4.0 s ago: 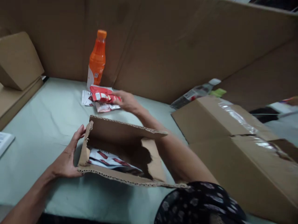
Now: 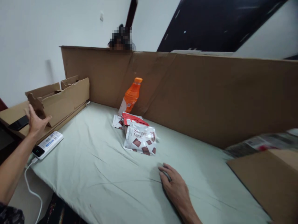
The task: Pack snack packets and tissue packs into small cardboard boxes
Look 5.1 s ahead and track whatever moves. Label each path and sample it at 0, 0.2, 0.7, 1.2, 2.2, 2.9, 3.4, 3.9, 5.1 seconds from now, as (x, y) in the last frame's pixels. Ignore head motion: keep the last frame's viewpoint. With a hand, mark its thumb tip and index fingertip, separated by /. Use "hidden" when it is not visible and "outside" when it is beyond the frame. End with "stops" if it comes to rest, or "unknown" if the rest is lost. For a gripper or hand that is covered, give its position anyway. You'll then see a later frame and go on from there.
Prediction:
long open cardboard box: (50, 107) (59, 102) stops
small torn cardboard box: outside outside outside outside (172, 223) (163, 207) (167, 210) (172, 211) (92, 110)
red snack packet: hidden hidden hidden hidden (152, 192) (175, 140) (158, 114) stops
red and orange snack packet: hidden hidden hidden hidden (155, 213) (155, 213) (149, 199) (242, 131) (163, 142)
left hand: (54, 116)/(29, 104) (68, 125)/(53, 110) outside (131, 220)/(148, 203) (130, 215)/(131, 157) (121, 204)/(124, 156) (125, 203)/(128, 154) (120, 195)/(128, 155) (88, 121)/(72, 105)
right hand: (160, 170)/(156, 168) (160, 167)/(153, 163) (231, 213)/(223, 196) outside (176, 205)/(171, 211) (177, 129)/(180, 136) (177, 208)/(164, 193) (295, 130)/(271, 125) (164, 161)/(167, 150)

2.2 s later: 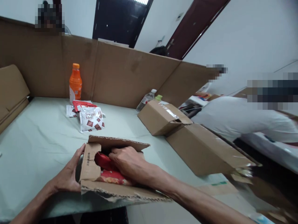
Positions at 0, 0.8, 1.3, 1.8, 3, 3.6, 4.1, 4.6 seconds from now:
small torn cardboard box: (116, 173) (111, 167) (111, 168) (113, 166) (33, 113) (35, 95) stops
red snack packet: (105, 161) (113, 117) (98, 101) stops
red and orange snack packet: (112, 178) (112, 178) (105, 167) (131, 100) (107, 121) (112, 119) stops
left hand: (91, 190)/(84, 143) (85, 186)/(79, 145) (86, 184)/(81, 142) (83, 180)/(81, 143) (34, 127)/outside (64, 137)/(59, 128) (92, 215)/(104, 194) unknown
right hand: (117, 160)/(115, 166) (111, 109)/(113, 113) (113, 163)/(107, 157) (142, 95)/(136, 94) (110, 134)/(111, 126) (109, 134)/(108, 123) (153, 120)/(154, 113) (162, 111)/(163, 109)

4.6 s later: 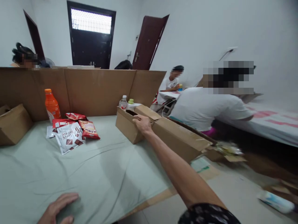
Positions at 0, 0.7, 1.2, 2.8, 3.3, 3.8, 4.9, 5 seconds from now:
taped cardboard box: (130, 124) (100, 192) (97, 191) (60, 187) (63, 186) (69, 181) outside outside
white flat snack packet: hidden (91, 188) hidden (83, 131) stops
red and silver snack pouch: hidden (99, 204) (99, 204) (54, 189) (58, 186) (74, 106) (74, 124) (74, 124)
right hand: (130, 116)/(132, 115) (128, 197)/(108, 201) unknown

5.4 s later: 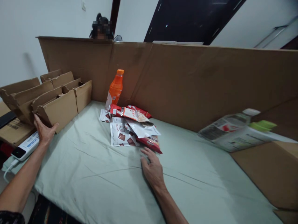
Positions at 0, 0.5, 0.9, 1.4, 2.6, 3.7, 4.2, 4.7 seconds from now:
long taped cardboard box: (288, 217) (288, 217) (288, 217) hidden (162, 222) (174, 223) (87, 112) (91, 98)
long colourful snack bag: hidden hidden hidden hidden (144, 206) (185, 161) (183, 160) (182, 160)
left hand: (59, 121)/(35, 112) (96, 143)/(95, 126) (115, 166)/(117, 152) (116, 168)/(117, 153) (114, 211)/(117, 154) (109, 218)/(116, 159) (83, 131)/(57, 114) (91, 107)/(86, 104)
right hand: (142, 157)/(139, 151) (140, 155)/(136, 151) (150, 150)/(146, 143) outside (166, 212)/(144, 202) (212, 158)/(211, 157) (210, 176)/(207, 173) (209, 178)/(196, 170)

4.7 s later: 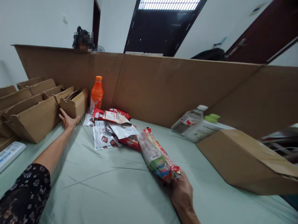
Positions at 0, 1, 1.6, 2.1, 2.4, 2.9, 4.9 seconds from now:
small plain cardboard box: (244, 161) (250, 150) (244, 149) outside outside outside (128, 211)
long colourful snack bag: (157, 156) (152, 147) stops
left hand: (75, 114)/(69, 111) (94, 147)/(90, 136) (94, 147)/(92, 132) (94, 145)/(90, 135) (100, 167)/(97, 143) outside/(91, 156) (89, 221)/(93, 158)
right hand: (177, 169)/(169, 163) (257, 158)/(267, 152) (259, 147)/(271, 148) outside outside outside outside/(151, 222)

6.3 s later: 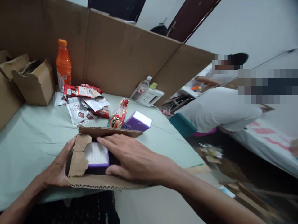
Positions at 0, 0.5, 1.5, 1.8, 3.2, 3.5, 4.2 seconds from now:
small plain cardboard box: (108, 159) (103, 156) (81, 148) (78, 150) (88, 153) (68, 158) (83, 154)
purple tissue pack: (97, 155) (196, 119) (145, 142) (145, 142) (150, 142) (99, 159) (59, 155)
left hand: (82, 181)/(77, 136) (77, 177)/(72, 137) (51, 166)/(42, 135) (40, 174)/(38, 135) (32, 172)/(49, 170) (34, 173)/(46, 174) (41, 169)/(48, 172)
right hand: (105, 171)/(97, 147) (201, 137)/(206, 113) (119, 178)/(113, 158) (129, 156)/(113, 150) (149, 141)/(151, 135) (114, 167)/(108, 145) (119, 125)/(116, 116)

